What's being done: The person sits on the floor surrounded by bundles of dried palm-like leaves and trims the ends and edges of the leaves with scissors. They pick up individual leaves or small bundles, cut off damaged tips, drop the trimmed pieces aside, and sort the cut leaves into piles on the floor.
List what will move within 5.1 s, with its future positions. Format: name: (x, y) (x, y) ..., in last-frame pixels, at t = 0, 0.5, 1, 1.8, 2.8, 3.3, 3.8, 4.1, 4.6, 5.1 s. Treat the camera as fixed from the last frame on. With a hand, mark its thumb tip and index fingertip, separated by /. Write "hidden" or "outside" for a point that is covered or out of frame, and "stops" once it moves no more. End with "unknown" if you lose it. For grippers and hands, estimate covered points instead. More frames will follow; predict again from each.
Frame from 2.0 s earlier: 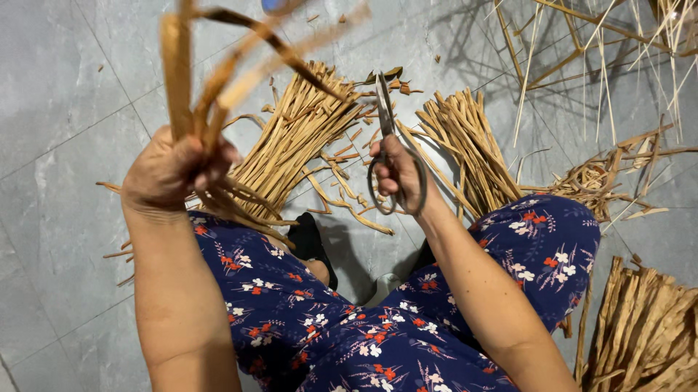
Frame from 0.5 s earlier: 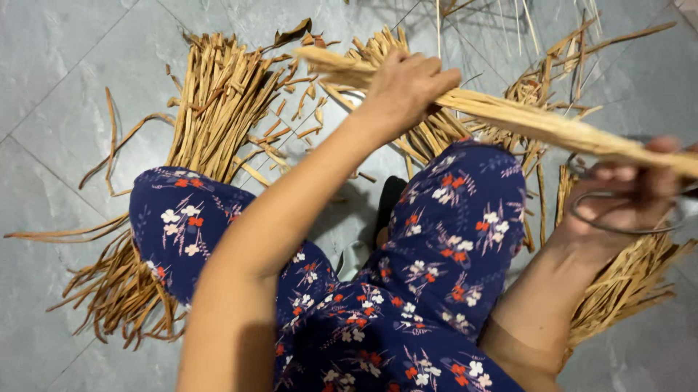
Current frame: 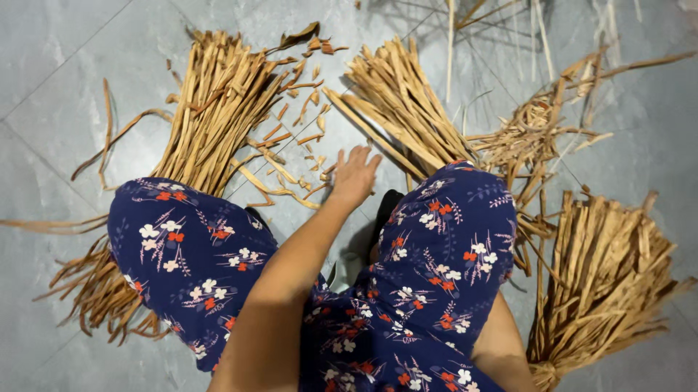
large metal scissors: hidden hidden hidden (527, 123) (330, 23) (299, 91) (299, 91) (310, 83) (305, 66) (316, 53)
small bunch of dried leaves: hidden hidden hidden (221, 54) (275, 121) (257, 121) (226, 89) (211, 78) (213, 81) (249, 99)
left hand: (372, 175)/(380, 154) (295, 133)/(293, 122) (231, 124)/(225, 114) (224, 66)/(231, 56) (277, 87)/(286, 86) (254, 78)/(251, 75) (230, 87)/(224, 83) (213, 78)/(212, 78) (226, 74)/(221, 81) (264, 108)/(258, 93)
right hand: (451, 208)/(450, 209) (469, 241)/(470, 244) (487, 258)/(491, 261) (498, 167)/(506, 134) (296, 63)/(308, 19) (277, 129)/(287, 73) (282, 132)/(293, 94) (289, 116)/(299, 99) (294, 107)/(309, 55) (302, 83)/(318, 38)

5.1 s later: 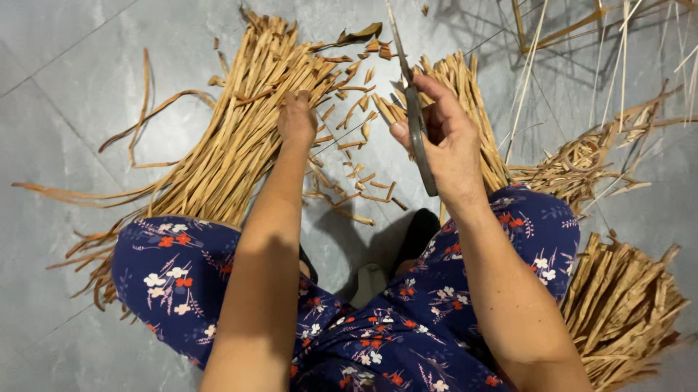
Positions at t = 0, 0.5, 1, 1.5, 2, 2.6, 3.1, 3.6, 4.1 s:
large metal scissors: (411, 98) (430, 83) (431, 110) (399, 143) (378, 144) (370, 142) (386, 134) (465, 109) (466, 71)
small bunch of dried leaves: (297, 100) (306, 79) (323, 108) (329, 163) (336, 172) (347, 187) (338, 171) (287, 115) (288, 111)
left hand: (311, 112)/(307, 95) (320, 79)/(311, 72) (339, 51)/(341, 29) (356, 122)/(353, 110) (353, 127)/(350, 121) (352, 126)/(349, 134) (339, 117)/(341, 124) (301, 62)/(289, 63) (296, 112)/(291, 104)
right hand: (392, 129)/(414, 81) (410, 114)/(432, 71) (407, 153)/(433, 92) (372, 193)/(406, 123) (352, 194)/(384, 119) (349, 189)/(377, 121) (363, 165)/(380, 111) (448, 122)/(440, 90) (451, 86)/(445, 65)

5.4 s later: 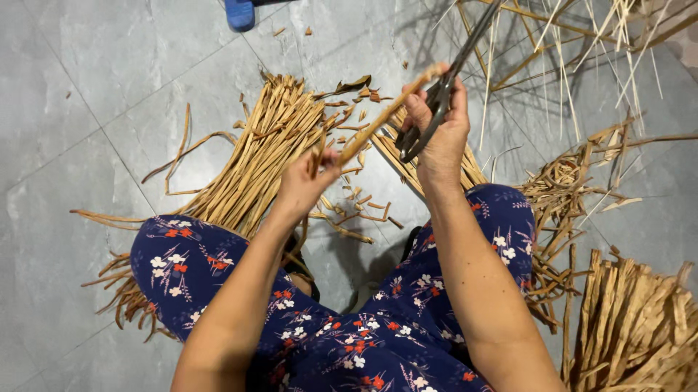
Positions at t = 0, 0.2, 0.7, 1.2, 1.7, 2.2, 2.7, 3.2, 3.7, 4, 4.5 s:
large metal scissors: (447, 83) (440, 85) (378, 111) (342, 141) (338, 145) (341, 147) (401, 107) (408, 92) (406, 88) (414, 89) (394, 108)
small bunch of dried leaves: (333, 166) (332, 187) (326, 179) (321, 173) (323, 178) (320, 180) (288, 157) (311, 168) (322, 150) (330, 157) (295, 136)
left hand: (337, 171)/(337, 158) (337, 184)/(338, 172) (331, 142)/(334, 134) (312, 131)/(313, 126) (316, 130)/(316, 130) (315, 134)/(315, 132) (287, 100)/(288, 106) (318, 130)/(311, 134) (323, 140)/(319, 134) (347, 113)/(341, 107) (322, 78)/(326, 73)
right hand: (409, 96)/(436, 67) (398, 109)/(425, 73) (350, 147)/(367, 100) (323, 181)/(343, 130) (315, 181)/(335, 130) (322, 171)/(336, 140) (382, 119)/(384, 107) (392, 102)/(392, 94) (390, 100)/(392, 93) (395, 100)/(402, 87) (374, 120)/(386, 95)

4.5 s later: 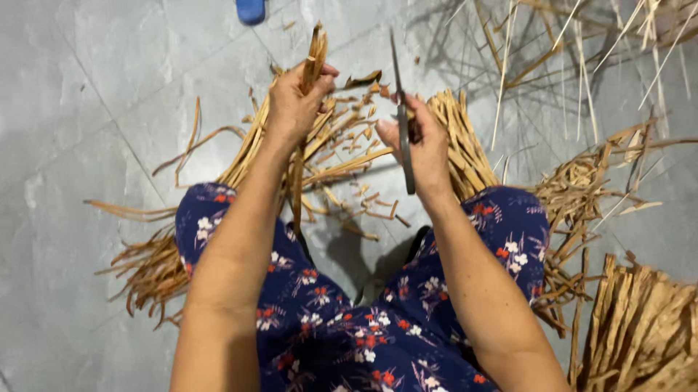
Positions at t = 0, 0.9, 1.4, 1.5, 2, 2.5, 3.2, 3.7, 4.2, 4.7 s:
large metal scissors: (401, 109) (458, 98) (465, 87) (475, 86) (476, 92) (406, 132) (364, 134) (373, 143) (426, 123) (436, 104)
small bunch of dried leaves: (301, 136) (359, 165) (375, 143) (367, 146) (359, 153) (336, 165) (332, 168) (321, 160) (207, 155) (336, 116)
left hand: (329, 77)/(333, 72) (379, 155)/(374, 155) (397, 126)/(383, 132) (399, 106)/(387, 112) (390, 152)/(388, 144) (356, 124)/(354, 117) (344, 118)/(346, 119) (322, 111)/(326, 106) (281, 73)/(271, 81) (342, 122)/(337, 120)
right hand: (381, 122)/(394, 96) (432, 117)/(444, 94) (442, 104)/(455, 82) (451, 102)/(463, 81) (430, 117)/(462, 81) (372, 149)/(398, 100) (338, 163)/(362, 123) (350, 150)/(361, 132) (407, 126)/(404, 121) (419, 107)/(417, 105)

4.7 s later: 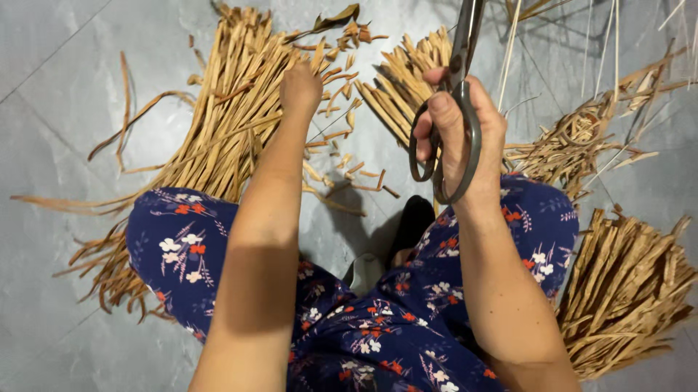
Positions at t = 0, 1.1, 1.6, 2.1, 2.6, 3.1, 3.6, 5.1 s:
large metal scissors: (456, 83) (419, 67) (366, 121) (349, 119) (345, 117) (407, 95) (420, 99) (384, 75)
small bunch of dried leaves: (311, 68) (328, 87) (307, 153) (298, 155) (299, 154) (2, 153) hidden (307, 104)
left hand: (318, 75)/(311, 72) outside (329, 89)/(325, 79) (316, 89)/(310, 77) (314, 86)/(310, 78) outside unknown
right hand: (435, 92)/(428, 80) (385, 98)/(419, 47) (330, 164)/(367, 90) (314, 164)/(352, 88) (317, 151)/(329, 98) (380, 111)/(382, 89) (395, 115)/(393, 93) (346, 111)/(390, 51)

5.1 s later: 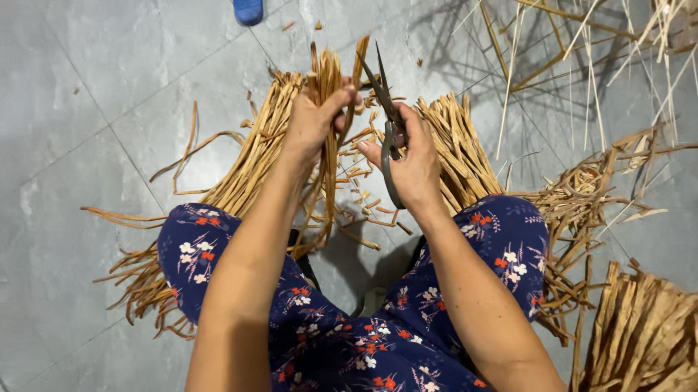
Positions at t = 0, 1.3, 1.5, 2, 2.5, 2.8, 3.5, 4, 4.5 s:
large metal scissors: (390, 120) (396, 128) (403, 124) (418, 96) (424, 107) (444, 95) (415, 132) (356, 159) (349, 159)
small bunch of dried leaves: (329, 142) (289, 158) (303, 126) (310, 142) (330, 133) (342, 152) (341, 166) (322, 188) (320, 190)
left hand: (349, 89)/(351, 86) (302, 90)/(297, 95) (320, 105)/(305, 110) (317, 139)/(310, 136) (349, 98)/(347, 101) (365, 122)/(367, 121) (367, 170)/(359, 151) (328, 144)/(329, 133) (325, 142)/(325, 135)
right hand: (360, 145)/(396, 103) (373, 139)/(379, 128) (383, 129)/(386, 122) (400, 110)/(402, 102) (398, 118)/(415, 97) (412, 119)/(436, 85) (380, 163)/(402, 121) (334, 193)/(358, 142) (324, 193)/(349, 149)

